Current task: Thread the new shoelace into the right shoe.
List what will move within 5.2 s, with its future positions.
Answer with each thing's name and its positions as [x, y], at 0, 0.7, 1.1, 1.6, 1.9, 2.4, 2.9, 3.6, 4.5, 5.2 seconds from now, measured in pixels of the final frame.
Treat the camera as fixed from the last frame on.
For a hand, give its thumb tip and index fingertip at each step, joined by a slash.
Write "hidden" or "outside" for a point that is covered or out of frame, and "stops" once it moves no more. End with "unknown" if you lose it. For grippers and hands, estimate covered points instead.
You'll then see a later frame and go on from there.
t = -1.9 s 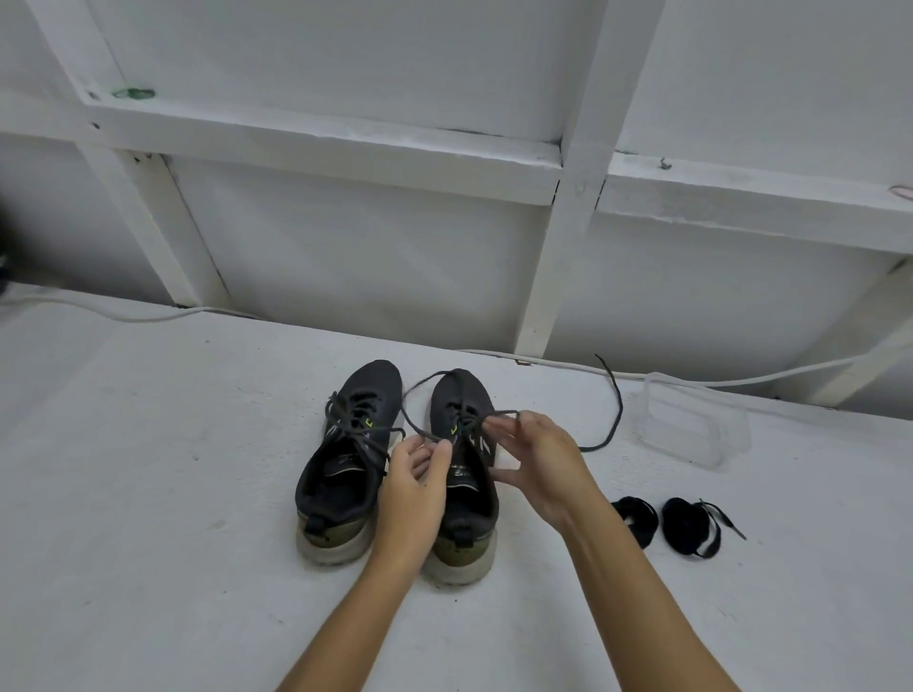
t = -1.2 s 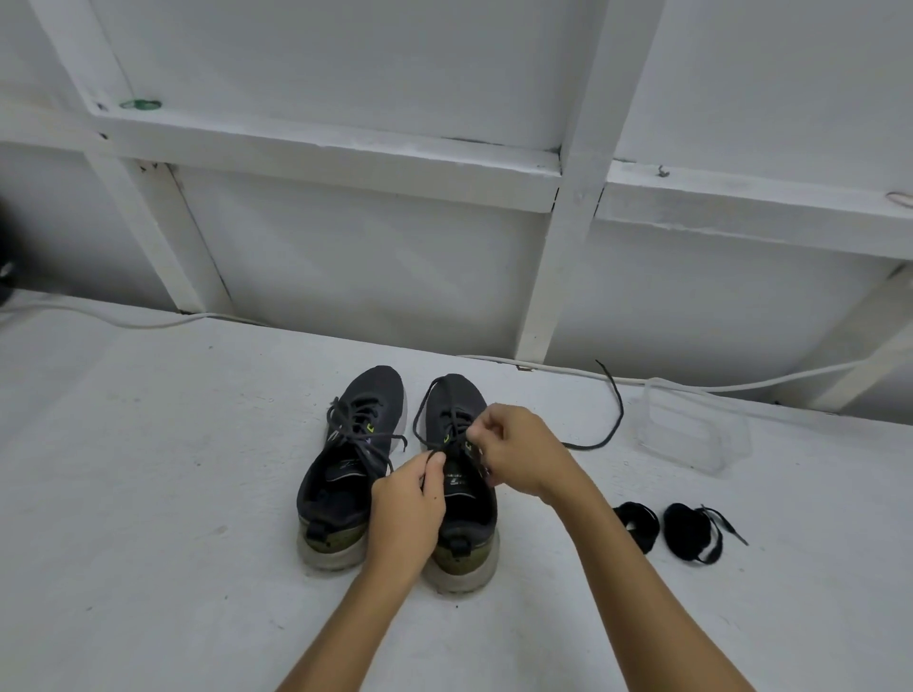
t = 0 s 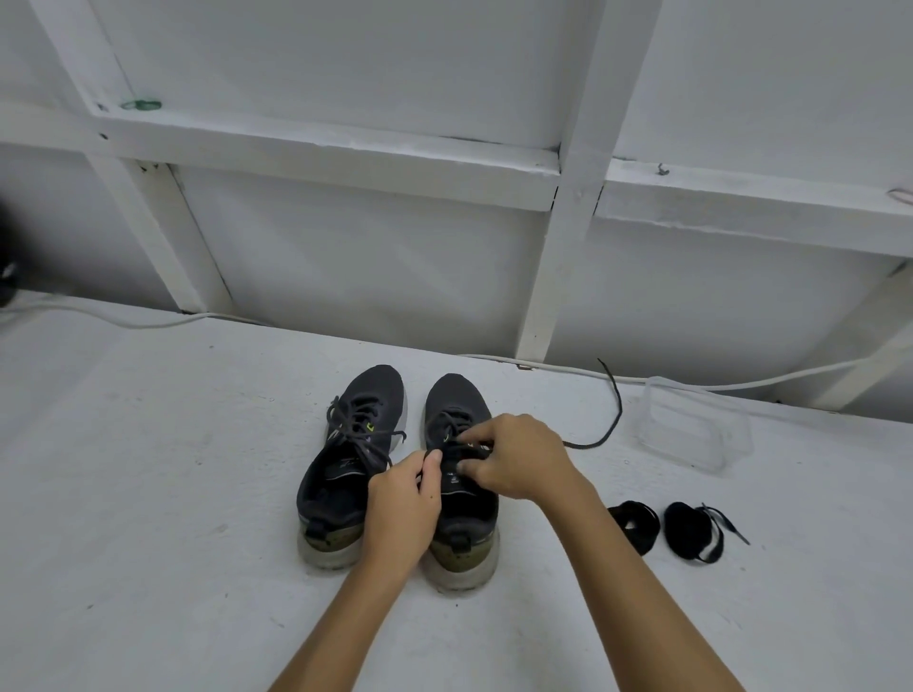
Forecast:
dark gray shoelace: [464, 439] [493, 412] [491, 429] [491, 431] [479, 411] [473, 395] [493, 412] [462, 409] [478, 416] [478, 417]
left hand: [433, 451]/[429, 486] [431, 450]/[436, 459] [447, 452]/[479, 425] [461, 426]/[455, 410] [453, 405]/[457, 408] [418, 375]/[434, 384] [489, 420]/[490, 409] [393, 380]/[389, 378] [475, 456]/[466, 441] [468, 450]/[467, 442]
right hand: [457, 455]/[455, 433] [496, 391]/[496, 370] [495, 441]/[485, 428] [508, 433]/[504, 445] [502, 415]/[506, 435] [526, 406]/[522, 429] [508, 410]/[507, 432] [533, 431]/[526, 446] [486, 441]/[481, 437] [483, 445]/[481, 453]

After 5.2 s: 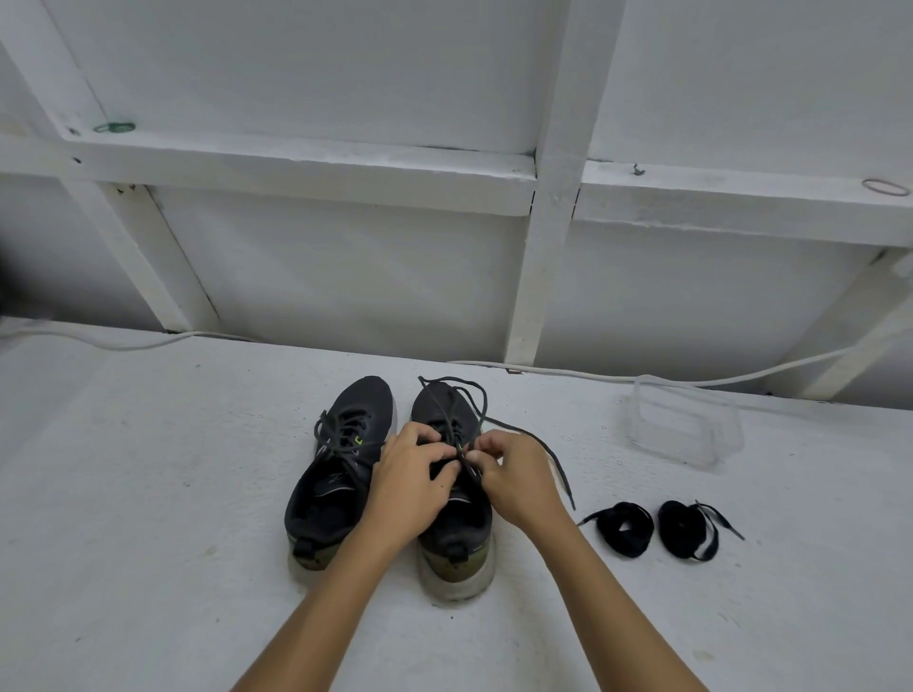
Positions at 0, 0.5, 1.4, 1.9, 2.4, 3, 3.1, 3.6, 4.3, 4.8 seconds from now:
dark gray shoelace: [466, 425] [490, 429] [460, 437] [457, 436] [458, 436] [460, 433] [461, 430] [469, 420] [489, 426] [455, 395]
left hand: [457, 459]/[457, 450] [455, 460]/[456, 460] [427, 423]/[417, 433] [395, 390]/[397, 399] [469, 478]/[460, 434] [438, 425]/[437, 456] [434, 415]/[435, 446] [407, 372]/[400, 353] [451, 416]/[455, 420] [470, 353]/[483, 357]
right hand: [473, 453]/[470, 461] [552, 421]/[538, 434] [481, 468]/[478, 508] [486, 468]/[490, 514] [485, 468]/[476, 508] [483, 467]/[476, 505] [483, 467]/[472, 490] [529, 400]/[503, 416] [539, 407]/[526, 414] [452, 415]/[436, 417]

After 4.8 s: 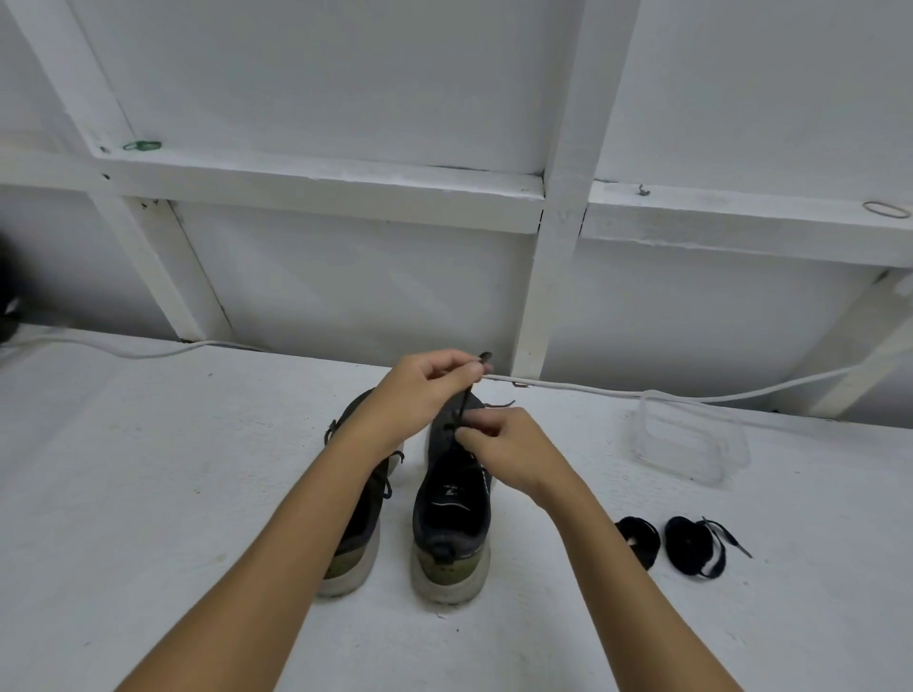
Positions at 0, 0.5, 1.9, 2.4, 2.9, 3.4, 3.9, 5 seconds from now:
dark gray shoelace: [464, 407] [476, 432] [457, 439] [462, 426] [459, 436] [461, 438] [459, 443] [457, 445]
left hand: [479, 366]/[492, 370] [430, 420]/[412, 437] [432, 402]/[440, 424] [411, 435]/[422, 429] [426, 453]/[430, 442] [435, 466]/[435, 464] [433, 488]/[446, 478] [427, 478]/[427, 454]
right hand: [460, 427]/[445, 428] [529, 397]/[505, 417] [463, 408]/[452, 412] [457, 436]/[470, 471] [448, 470]/[445, 475] [450, 470]/[445, 473] [445, 476]/[442, 479] [450, 476]/[449, 468]

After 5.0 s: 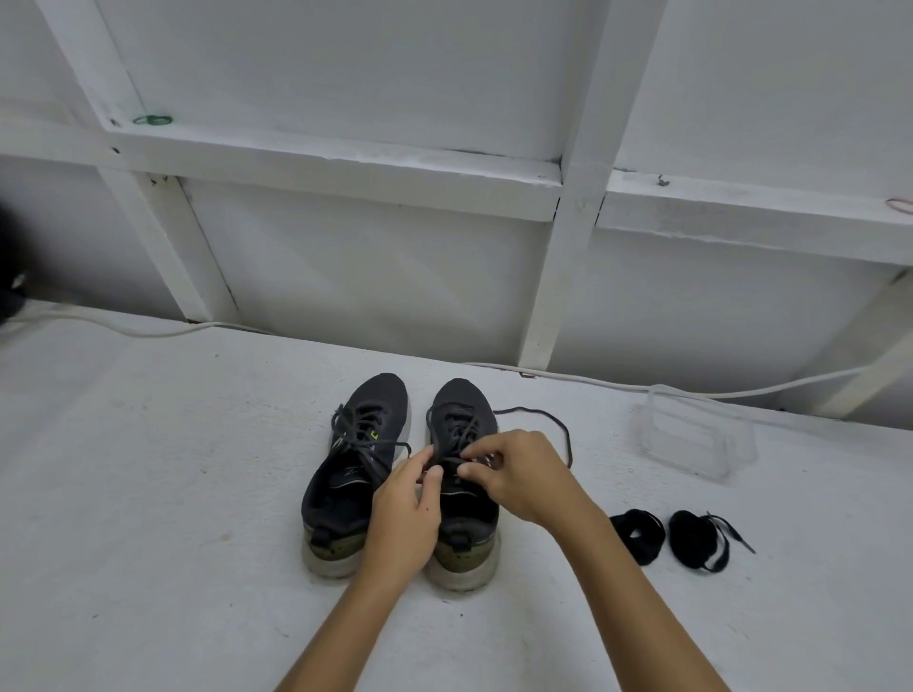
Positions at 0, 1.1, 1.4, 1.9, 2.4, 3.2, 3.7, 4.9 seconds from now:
dark gray shoelace: [465, 432] [484, 429] [485, 428] [479, 436] [484, 425] [467, 422] [474, 427] [488, 436]
left hand: [434, 464]/[434, 441] [436, 464]/[441, 445] [439, 475]/[467, 439] [448, 457]/[424, 454] [481, 439]/[480, 423] [404, 366]/[418, 379] [463, 391]/[466, 344] [475, 461]/[475, 453]
right hand: [458, 463]/[457, 455] [536, 393]/[524, 398] [503, 414]/[505, 380] [500, 451]/[498, 454] [501, 411]/[485, 403] [534, 407]/[526, 418] [513, 393]/[505, 405] [497, 452]/[491, 448]

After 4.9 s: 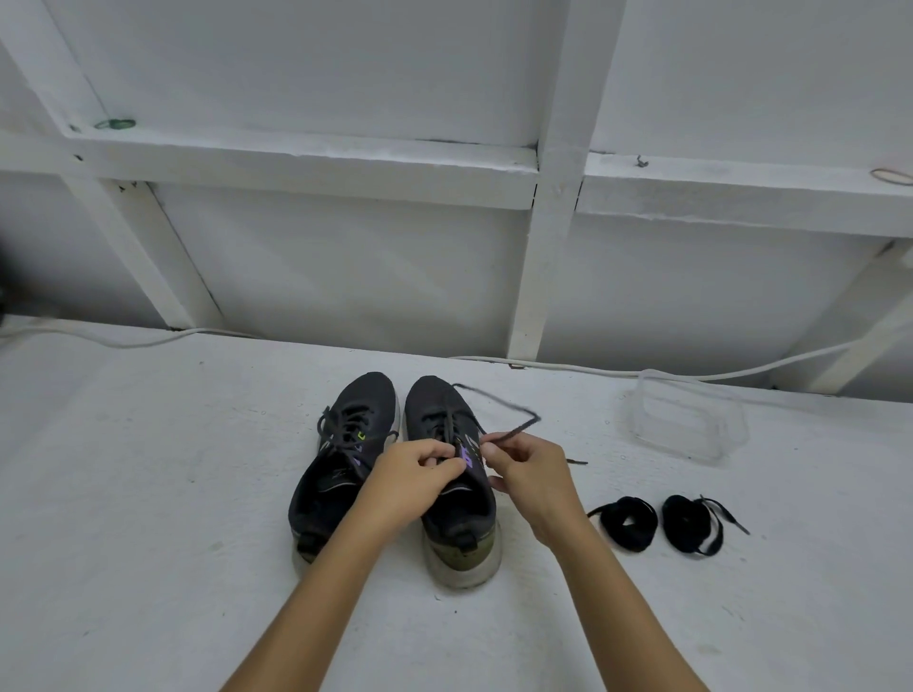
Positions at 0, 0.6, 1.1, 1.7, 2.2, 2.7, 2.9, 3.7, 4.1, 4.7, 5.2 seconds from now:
dark gray shoelace: [475, 431] [472, 433] [471, 437] [474, 438] [468, 437] [457, 438] [453, 437] [464, 432] [453, 441] stops
left hand: [462, 458]/[463, 449] [460, 465]/[462, 448] [444, 450]/[448, 458] [462, 459]/[455, 446] [447, 430]/[432, 428] [440, 420]/[446, 444] [452, 409]/[455, 432] [423, 441]/[424, 443] [368, 427]/[355, 405] [422, 421]/[427, 424] [442, 410]/[446, 411]
right hand: [485, 447]/[478, 444] [472, 452]/[464, 452] [474, 463]/[464, 462] [476, 464]/[461, 463] [485, 458]/[465, 463] [479, 463]/[460, 461] [461, 462]/[455, 427] [541, 432]/[524, 436] [524, 463]/[557, 462] [469, 413]/[459, 413] [467, 418]/[463, 424]

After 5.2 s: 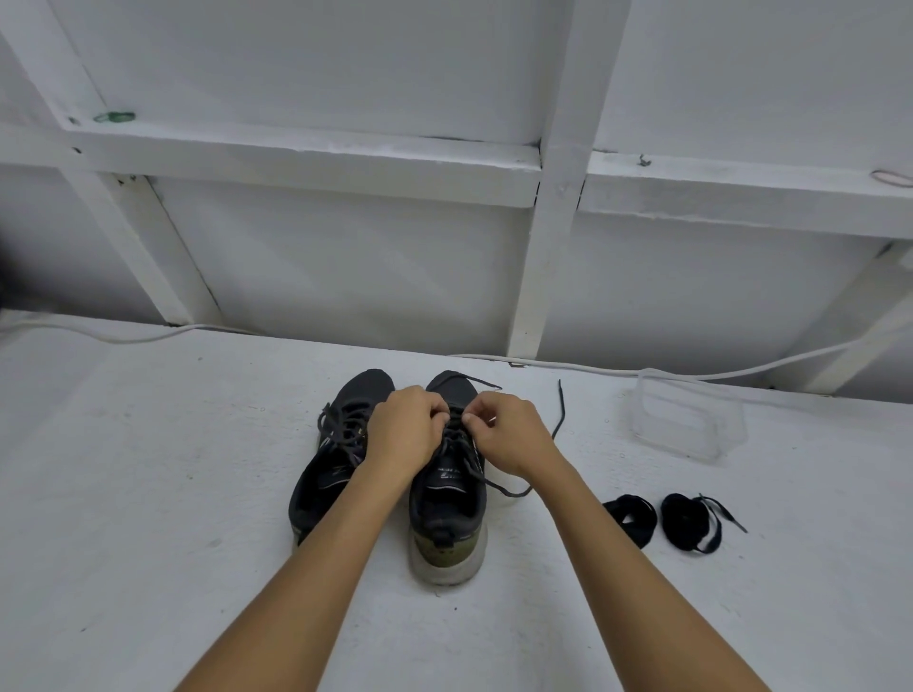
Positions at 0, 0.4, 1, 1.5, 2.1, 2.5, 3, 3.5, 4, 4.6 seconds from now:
dark gray sneaker with olive heel: [448, 477] [455, 484] [457, 484] [456, 484] [459, 484] stops
left hand: [443, 407]/[447, 408] [453, 415]/[455, 421] [457, 421]/[456, 423] [453, 424]/[451, 433] [441, 422]/[445, 427] [453, 433]/[453, 439] [460, 437]/[460, 440] [435, 439]/[418, 461] [448, 441]/[444, 438] [449, 483]/[469, 457]
right hand: [467, 415]/[464, 422] [492, 422]/[489, 430] [475, 431]/[471, 431] [475, 430]/[461, 426] [485, 423]/[484, 425] [478, 430]/[477, 435] [475, 441]/[473, 447] [490, 441]/[489, 452] [476, 458]/[498, 449] [475, 484]/[467, 476]

